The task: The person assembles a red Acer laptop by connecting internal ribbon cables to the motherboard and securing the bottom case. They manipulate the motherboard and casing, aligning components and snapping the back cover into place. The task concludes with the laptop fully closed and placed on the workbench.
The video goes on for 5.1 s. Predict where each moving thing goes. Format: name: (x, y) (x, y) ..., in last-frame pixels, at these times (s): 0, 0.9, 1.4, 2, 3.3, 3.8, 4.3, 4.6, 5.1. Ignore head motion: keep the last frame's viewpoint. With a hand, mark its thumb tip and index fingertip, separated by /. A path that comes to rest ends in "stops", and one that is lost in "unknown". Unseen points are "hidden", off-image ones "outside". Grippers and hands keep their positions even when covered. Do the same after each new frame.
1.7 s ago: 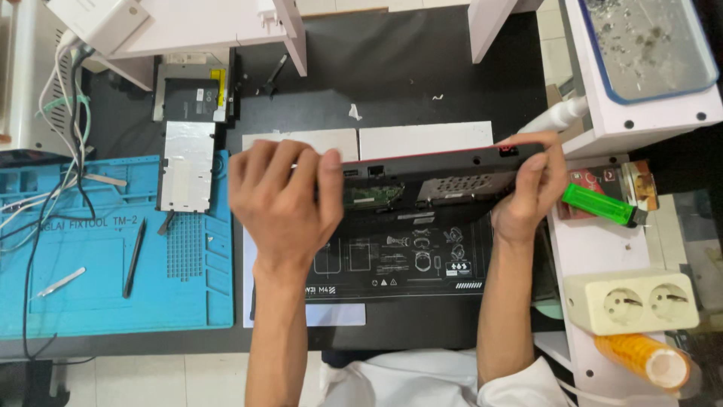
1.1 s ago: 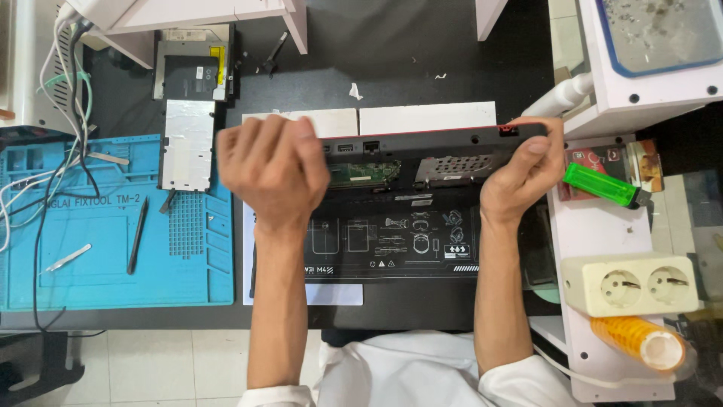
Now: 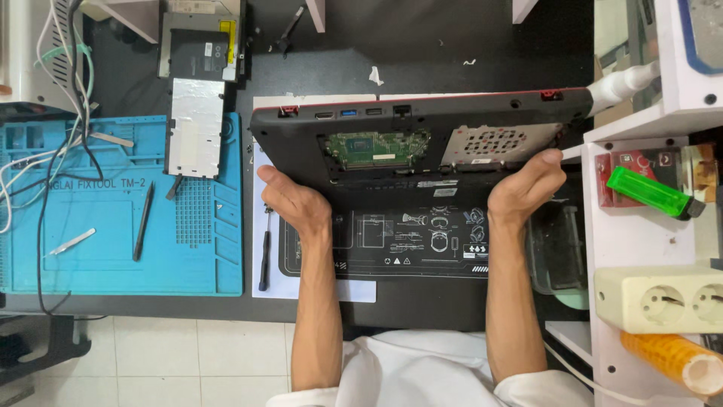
red Acer laptop: (418, 153) (411, 132) (403, 120) (397, 126) (376, 154) (378, 155) (410, 167) (422, 187) (336, 228)
left hand: (267, 171)/(305, 186) (406, 134)/(395, 124) (414, 132)/(415, 120) (307, 159)/(267, 146) (250, 214)/(272, 189) (277, 228)/(284, 206) (382, 310)/(340, 254) (367, 323)/(377, 315) (191, 379)/(176, 356)
right hand: (550, 155)/(525, 165) (515, 129)/(510, 124) (512, 129)/(508, 127) (512, 127)/(504, 125) (438, 236)/(465, 187) (362, 247)/(374, 221) (420, 235)/(432, 194) (453, 272)/(468, 224) (421, 284)/(480, 218)

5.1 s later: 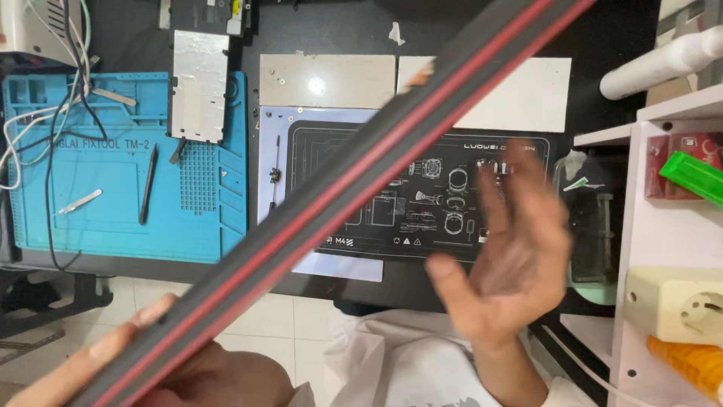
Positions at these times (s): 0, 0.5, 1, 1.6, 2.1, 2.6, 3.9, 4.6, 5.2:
red Acer laptop: (345, 192) (366, 204) (399, 206) (424, 138) (419, 129) (428, 124) (427, 127) (428, 180) (427, 210)
left hand: (183, 345)/(168, 320) (180, 183)/(190, 162) (274, 196)/(285, 189) (334, 130)/(310, 112) (343, 125)/(310, 108) (393, 195)/(338, 141) (344, 171)/(307, 125) (337, 227)/(327, 211) (321, 230)/(337, 206)
right hand: (439, 261)/(516, 188) (489, 207)/(479, 180) (494, 211)/(488, 183) (513, 160)/(533, 130) (509, 148)/(538, 122) (524, 164)/(548, 137) (517, 178)/(549, 129) (654, 235)/(550, 242) (618, 228)/(553, 255)

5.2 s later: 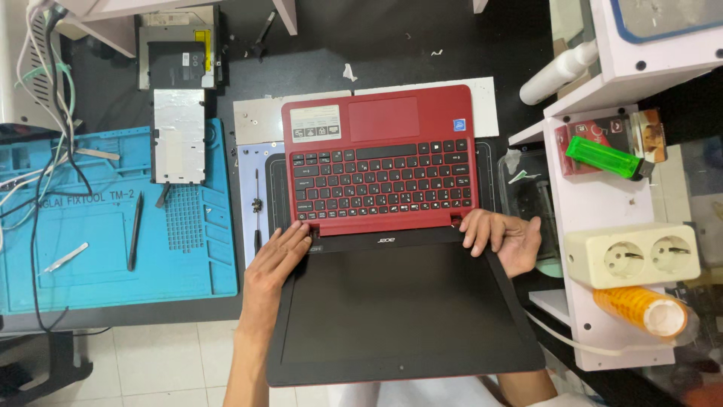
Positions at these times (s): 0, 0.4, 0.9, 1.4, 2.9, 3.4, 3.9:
red Acer laptop: (387, 226) (388, 230) (387, 228) (386, 209) (378, 162) (395, 201) (470, 241)
left hand: (297, 257)/(308, 233) (297, 255)/(306, 231) (283, 269)/(295, 252) (296, 262)/(278, 243) (248, 203)/(261, 193) (256, 284)/(277, 247) (326, 318)/(329, 267)
right hand: (543, 218)/(499, 250) (548, 216)/(510, 250) (547, 211)/(510, 246) (554, 233)/(492, 235) (493, 195)/(516, 130) (474, 191)/(458, 170) (509, 148)/(455, 115)

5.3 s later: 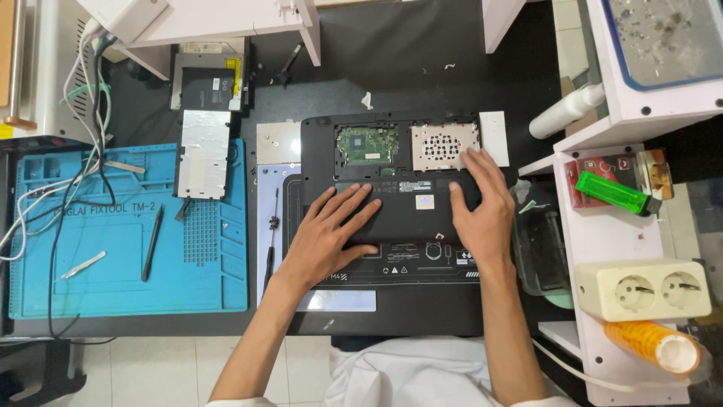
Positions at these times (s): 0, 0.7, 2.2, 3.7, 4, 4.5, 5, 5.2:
black foil-lined laptop cover panel: (206, 135) (206, 135) (415, 121) (409, 132) (408, 134) (408, 133) (405, 139) (404, 139)
left hand: (376, 249)/(378, 200) (279, 173)/(254, 148) (355, 114)/(354, 87) (346, 116)/(344, 106) (348, 119)/(345, 109) (355, 128)/(351, 113) (355, 138)/(340, 100) (349, 132)/(343, 107)
right hand: (457, 187)/(465, 158) (366, 173)/(365, 133) (474, 96)/(481, 75) (467, 101)/(467, 100) (469, 105)/(468, 104) (461, 117)/(461, 108) (456, 122)/(465, 97) (460, 115)/(467, 96)

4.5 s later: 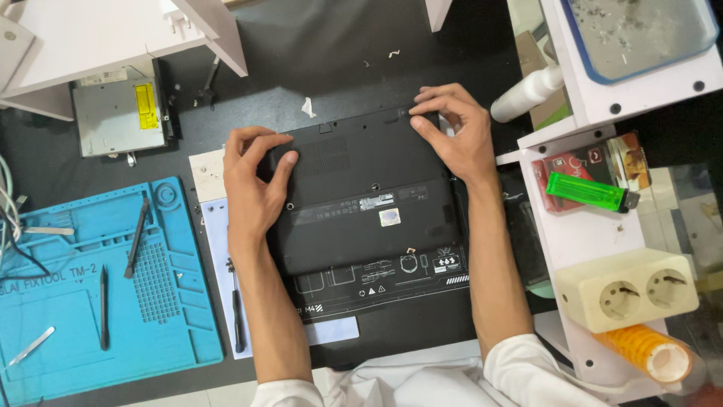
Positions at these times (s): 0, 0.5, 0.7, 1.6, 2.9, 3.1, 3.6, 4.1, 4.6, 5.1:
left hand: (297, 156)/(288, 140) (300, 164)/(273, 125) (292, 160)/(278, 132) (301, 190)/(278, 130) (431, 177)/(411, 125) (449, 173)/(435, 121) (457, 169)/(449, 117) (408, 183)/(404, 139) (314, 187)/(288, 149) (322, 204)/(289, 168)
right hand: (414, 122)/(414, 113) (410, 128)/(416, 99) (413, 118)/(418, 96) (413, 117)/(416, 104) (440, 113)/(430, 86) (509, 89)/(458, 68) (529, 89)/(462, 58) (429, 112)/(425, 90) (389, 154)/(376, 127) (370, 198)/(381, 149)

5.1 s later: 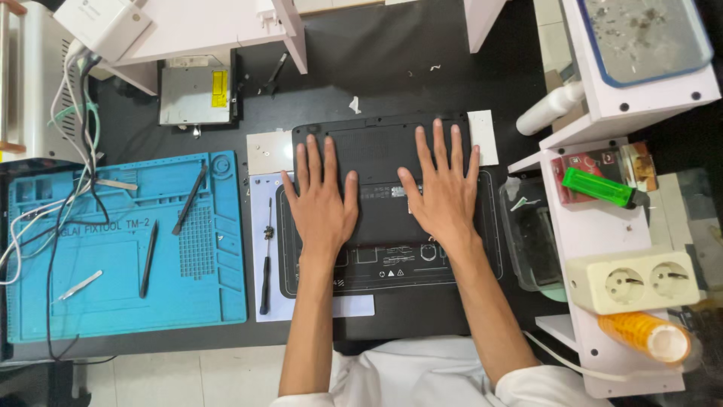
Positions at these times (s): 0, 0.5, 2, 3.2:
black-handled screwdriver: (267, 261) (267, 261) (266, 144) (272, 104)
left hand: (355, 174)/(330, 139) (365, 175)/(347, 140) (272, 158)/(276, 159) (264, 121)/(261, 100)
right hand: (397, 174)/(412, 132) (379, 194)/(388, 150) (401, 140)/(412, 102) (445, 111)/(441, 91)

